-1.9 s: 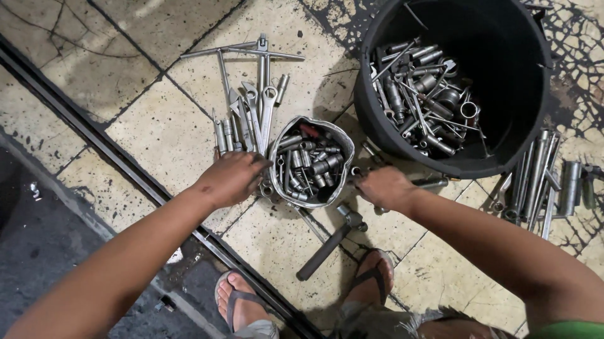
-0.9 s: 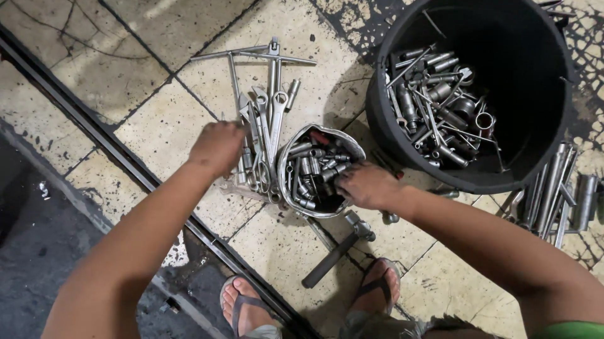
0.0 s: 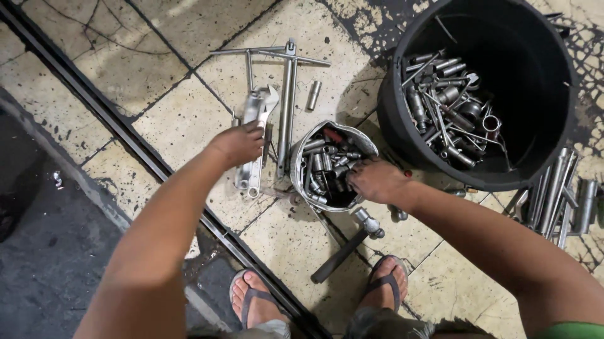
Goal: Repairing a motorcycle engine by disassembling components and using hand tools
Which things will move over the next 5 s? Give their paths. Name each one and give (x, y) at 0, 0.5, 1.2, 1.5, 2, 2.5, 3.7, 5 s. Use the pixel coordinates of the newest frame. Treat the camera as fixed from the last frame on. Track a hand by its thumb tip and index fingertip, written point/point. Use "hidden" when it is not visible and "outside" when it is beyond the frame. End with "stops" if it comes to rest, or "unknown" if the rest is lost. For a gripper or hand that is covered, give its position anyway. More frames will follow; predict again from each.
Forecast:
bunch of steel spanners: (251, 146) (210, 151) (200, 143) stops
small steel socket: hidden hidden hidden hidden hidden hidden (317, 175) (284, 148)
large steel socket: hidden hidden hidden hidden (376, 176) hidden hidden (384, 194)
left hand: (250, 150)/(252, 149) (206, 170)/(213, 165) (217, 174)/(233, 160) (290, 160)/(300, 145) (294, 174)/(302, 159) (313, 167)/(313, 165) (307, 170)/(307, 169) (288, 133)/(291, 132)
right hand: (355, 188)/(357, 182) (356, 185)/(358, 178) (359, 158)/(357, 150) (342, 185)/(340, 176) (381, 193)/(377, 165) (393, 219)/(388, 200) (384, 196)/(384, 183) (360, 123)/(346, 134)

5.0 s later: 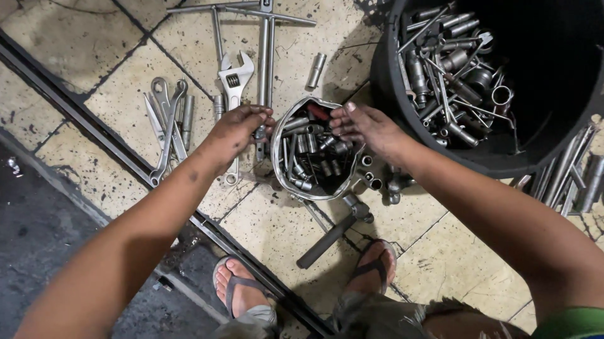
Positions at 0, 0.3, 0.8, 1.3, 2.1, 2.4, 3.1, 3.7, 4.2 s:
small steel socket: (260, 134) (250, 131) (248, 132) (253, 137) hidden hidden hidden hidden hidden
left hand: (263, 116)/(268, 114) (251, 114)/(257, 113) (251, 116)/(256, 116) (254, 121)/(262, 121) (272, 142)/(268, 137) (275, 152)/(271, 141) stops
right hand: (349, 103)/(333, 115) (348, 92)/(331, 104) (351, 88)/(337, 99) (357, 95)/(343, 104) (340, 108)/(335, 114) (320, 138)/(316, 128) (298, 134)/(293, 126) (317, 189)/(321, 182) (308, 148)/(312, 143)

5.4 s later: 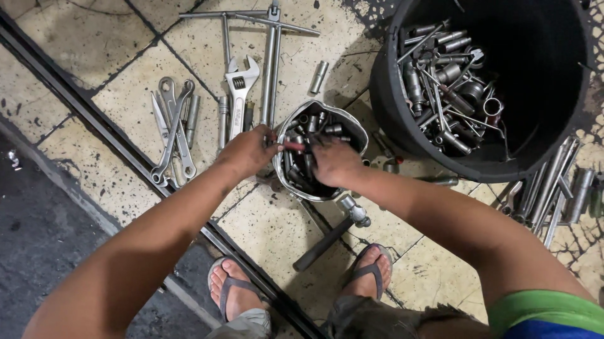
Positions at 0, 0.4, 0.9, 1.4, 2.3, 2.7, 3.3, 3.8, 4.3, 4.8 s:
red-handled tool: (294, 146) (288, 169) (290, 162) stops
left hand: (278, 151)/(272, 145) (278, 151)/(271, 145) (277, 151)/(271, 145) (281, 149)/(273, 142) (280, 150)/(272, 144) (280, 150)/(273, 144) (280, 151)/(273, 144) (220, 99)/(218, 95) (190, 119)/(195, 114) (162, 91)/(171, 86)
right hand: (313, 167)/(318, 155) (306, 195)/(303, 186) (329, 149)/(331, 137) (336, 166)/(341, 161) (335, 159)/(336, 151) (337, 156)/(345, 155) (331, 169)/(336, 166) (345, 168)/(351, 163) (341, 176)/(344, 167) (342, 181)/(346, 171)

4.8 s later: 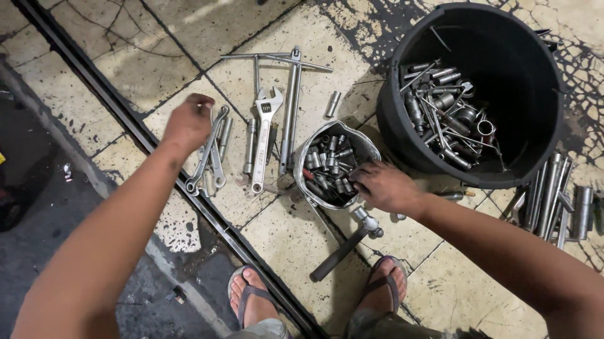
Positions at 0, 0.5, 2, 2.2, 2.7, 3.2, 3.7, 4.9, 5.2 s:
T-handle socket wrench: hidden hidden (548, 204) (551, 202) (563, 191) outside hidden hidden hidden
left hand: (210, 108)/(215, 106) (261, 174)/(263, 172) (474, 231)/(468, 222) (478, 239)/(479, 238) (531, 191)/(530, 192) outside unknown
right hand: (356, 187)/(359, 179) (368, 201)/(367, 191) (537, 246)/(532, 241) (522, 237)/(525, 242) (559, 242)/(533, 248) outside unknown

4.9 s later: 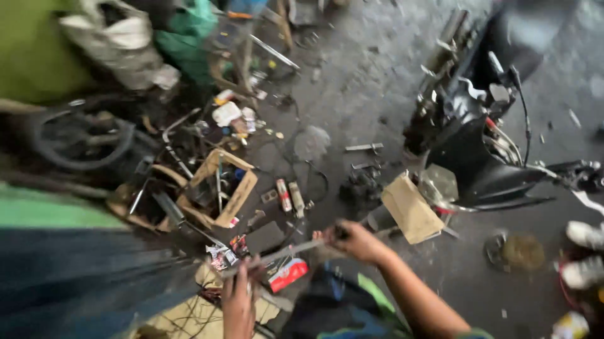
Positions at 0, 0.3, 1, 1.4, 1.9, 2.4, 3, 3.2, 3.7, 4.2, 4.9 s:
T-handle socket wrench: (276, 256) (289, 143) (341, 28) (386, 49) (432, 44) (402, 100) (394, 109) (387, 109) (399, 111) (410, 112) (412, 112)
left hand: (242, 269)/(251, 260) (261, 141)/(266, 136) outside/(344, 5) (385, 28)/(388, 32) (435, 27)/(433, 35) (402, 90)/(401, 95) (392, 101)/(393, 101) (382, 106)/(383, 103) (382, 109)/(393, 108) (389, 107)/(392, 116) (390, 108)/(395, 113)
right hand: (333, 245)/(329, 239) (350, 152)/(348, 149) (345, 75)/(339, 78) (384, 87)/(384, 89) (428, 73)/(430, 78) (400, 121)/(401, 124) (392, 130)/(396, 138) (396, 125)/(404, 129) (406, 113)/(414, 115) (417, 111)/(424, 113) (416, 112)/(426, 111)

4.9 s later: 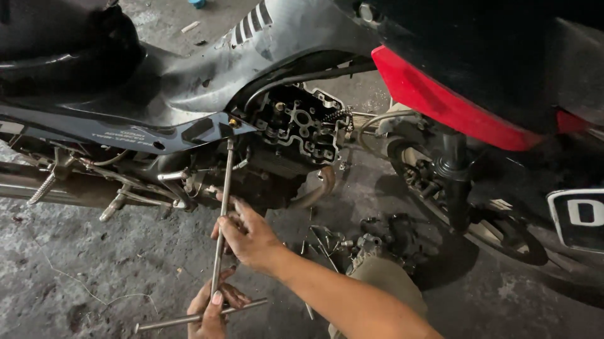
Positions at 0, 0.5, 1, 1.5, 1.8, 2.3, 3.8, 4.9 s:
T-handle socket wrench: (222, 231) (229, 233) (216, 225) (234, 226) (218, 219) (203, 224) (217, 295) (205, 303)
left hand: (216, 293)/(228, 271) (228, 292)/(238, 269) (205, 275)/(213, 264) (233, 272)/(229, 260) (203, 264)/(216, 260) (185, 266)/(199, 254) (204, 314)/(220, 323) (195, 317)/(211, 324)
right hand: (224, 224)/(216, 196) (231, 225)/(222, 199) (227, 202)/(221, 177) (242, 190)/(233, 191) (232, 194)/(237, 168) (250, 182)/(245, 163) (293, 126)/(295, 115) (308, 120)/(325, 111)

